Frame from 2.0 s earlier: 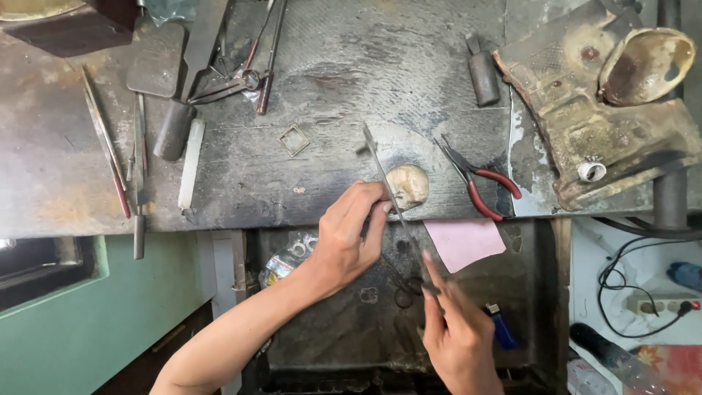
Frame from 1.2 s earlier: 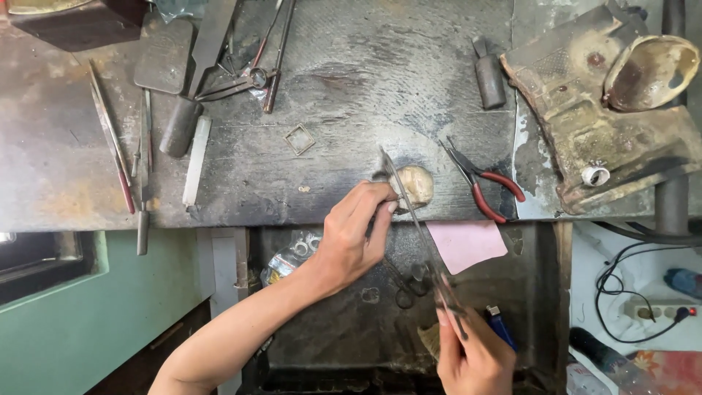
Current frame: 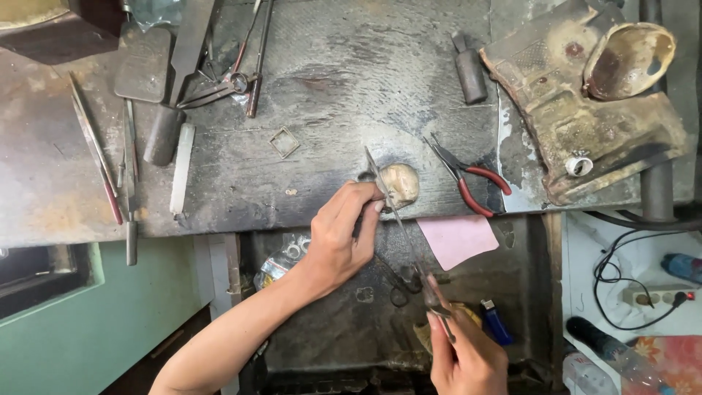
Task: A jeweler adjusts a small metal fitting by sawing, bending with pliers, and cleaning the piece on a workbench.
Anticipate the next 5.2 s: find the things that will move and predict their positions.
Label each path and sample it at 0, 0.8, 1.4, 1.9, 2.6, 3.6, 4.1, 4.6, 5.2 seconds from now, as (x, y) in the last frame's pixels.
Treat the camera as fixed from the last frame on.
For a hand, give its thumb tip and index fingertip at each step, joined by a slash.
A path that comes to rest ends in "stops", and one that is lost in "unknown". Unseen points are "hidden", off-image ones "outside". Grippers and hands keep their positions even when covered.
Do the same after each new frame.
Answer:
jeweler's frame saw: (410, 247) (420, 235) (412, 218) (411, 215) (413, 220) (408, 232) stops
right hand: (432, 319)/(431, 288) (435, 309)/(439, 287) (427, 286)/(428, 266) (422, 280)/(424, 258) (424, 287)/(425, 263) (426, 300)/(426, 274) (428, 297)/(431, 280) (431, 305)/(428, 286) (426, 299)/(426, 271)

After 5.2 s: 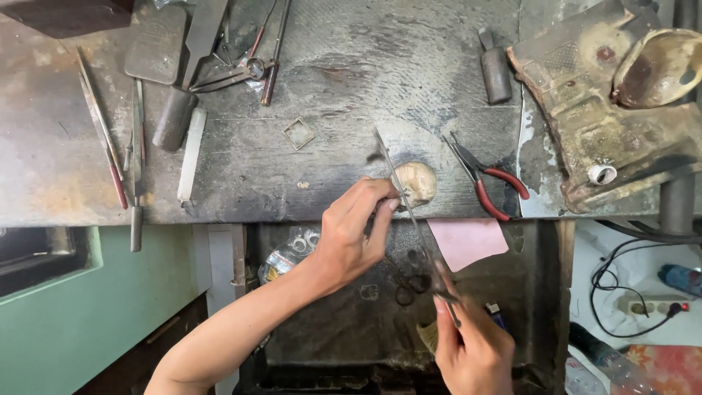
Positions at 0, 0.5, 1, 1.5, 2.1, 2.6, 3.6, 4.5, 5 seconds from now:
jeweler's frame saw: (420, 233) (420, 231) (427, 248) (416, 222) (418, 226) (425, 244) (597, 256) (430, 217) (408, 217)
left hand: (392, 199)/(393, 197) (391, 200)/(394, 197) (393, 200)/(395, 195) (392, 198)/(393, 196) (392, 198)/(393, 195) (391, 199)/(394, 196) (429, 298)/(438, 298) (413, 192)/(409, 190) (410, 189)/(411, 185)
right hand: (436, 301)/(437, 274) (440, 304)/(441, 286) (449, 318)/(448, 310) (434, 294)/(434, 278) (436, 295)/(438, 283) (446, 311)/(446, 286) (566, 315)/(572, 292) (465, 279)/(461, 253) (439, 272)/(447, 248)

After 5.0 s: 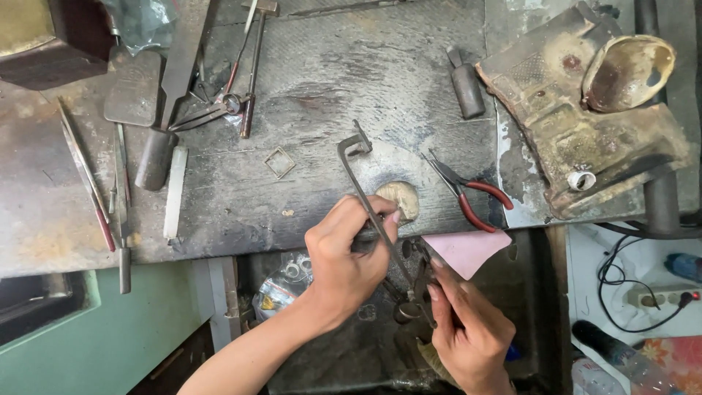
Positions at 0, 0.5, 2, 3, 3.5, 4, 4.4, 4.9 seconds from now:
jeweler's frame saw: (395, 239) (399, 240) (471, 195) (454, 183) stops
left hand: (393, 213)/(393, 209) (392, 219)/(393, 216) (366, 227)/(350, 205) (333, 246)/(337, 233) (334, 247)/(328, 221) (362, 261)/(362, 234) (367, 258)/(369, 236) (364, 262)/(363, 230)
right hand: (432, 291)/(438, 266) (431, 292)/(436, 266) (502, 249)/(518, 231) (435, 279)/(447, 294) (389, 274)/(407, 287) (366, 265)/(375, 269) (370, 262)/(382, 265) (369, 261)/(382, 265)

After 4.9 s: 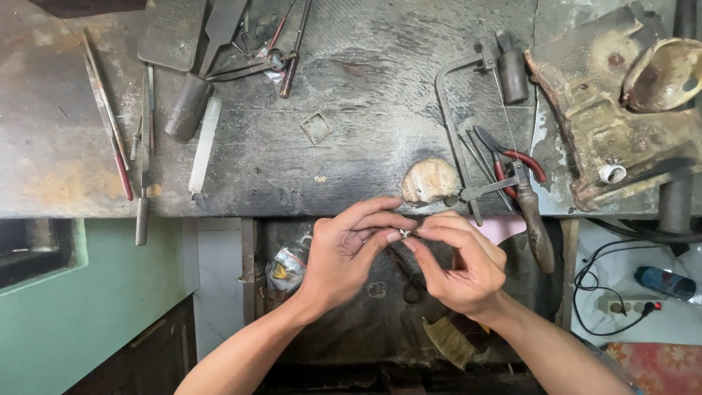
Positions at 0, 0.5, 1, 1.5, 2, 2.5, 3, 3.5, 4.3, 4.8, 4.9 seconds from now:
small metal fitting: (405, 234) (406, 235) (406, 235) (403, 234) (401, 235) (404, 235) (410, 239) (421, 235) (431, 239) (460, 205) (451, 206)
silver ring: (352, 269) (352, 269) (352, 269) (352, 269) (352, 269) (352, 269) (352, 269) (352, 269) (409, 235) (453, 198) (445, 195)
left hand: (398, 231)/(401, 200) (402, 234)/(399, 203) (408, 234)/(403, 208) (400, 231)/(398, 200) (395, 232)/(394, 197) (398, 234)/(393, 198) (397, 235)/(393, 200) (360, 221)/(354, 206) (408, 243)/(409, 227) (449, 206)/(449, 181) (442, 203)/(442, 182)
right hand: (406, 230)/(419, 234) (406, 229)/(408, 232) (407, 228)/(412, 236) (406, 230)/(409, 238) (405, 230)/(408, 239) (401, 233)/(407, 229) (412, 237)/(415, 241) (423, 235)/(423, 236) (434, 243)/(434, 236) (466, 206)/(489, 195) (460, 209)/(483, 203)

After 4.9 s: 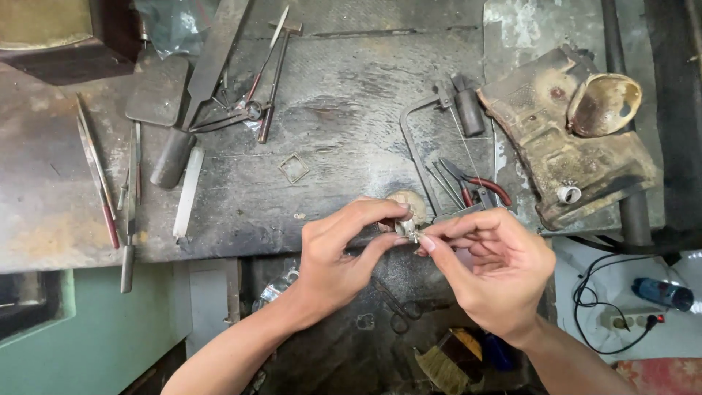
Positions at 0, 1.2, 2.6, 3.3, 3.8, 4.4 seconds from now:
silver ring: (405, 227) (395, 236) (405, 240) (407, 245) (406, 237) (412, 248)
left hand: (407, 234)/(403, 215) (396, 236)/(396, 223) (397, 247)/(402, 244) (389, 240)/(407, 252) (403, 239)/(408, 239) (411, 248)/(415, 252)
right hand: (424, 238)/(444, 232) (416, 238)/(438, 240) (417, 244)/(452, 257) (415, 241)/(454, 250) (425, 231)/(459, 264) (427, 240)/(457, 287)

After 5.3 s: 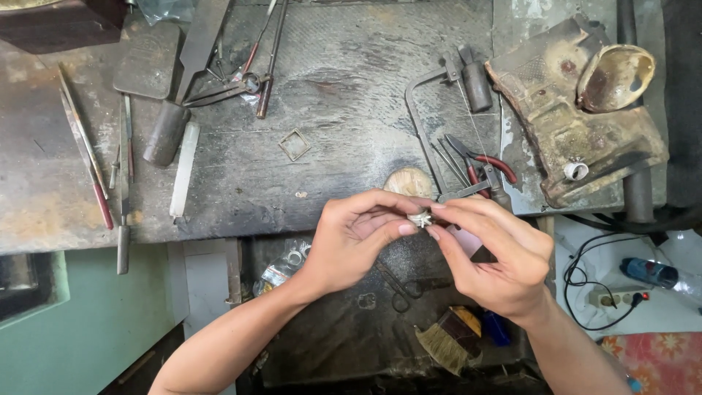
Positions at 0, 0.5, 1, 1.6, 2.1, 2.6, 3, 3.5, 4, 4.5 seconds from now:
silver ring: (418, 221) (417, 224) (420, 221) (429, 235) stops
left hand: (416, 225)/(418, 209) (417, 224)/(421, 212) (414, 224)/(417, 202) (425, 242)/(424, 218) (423, 242)/(424, 227) (425, 237)/(423, 225) stops
right hand: (435, 215)/(436, 217) (427, 217)/(432, 217) (422, 224)/(427, 205) (433, 237)/(439, 220) (429, 235)/(431, 228) (435, 234)/(439, 222) (430, 232)/(430, 223) (429, 235)/(430, 227) (432, 233)/(433, 227) (432, 231)/(437, 223)

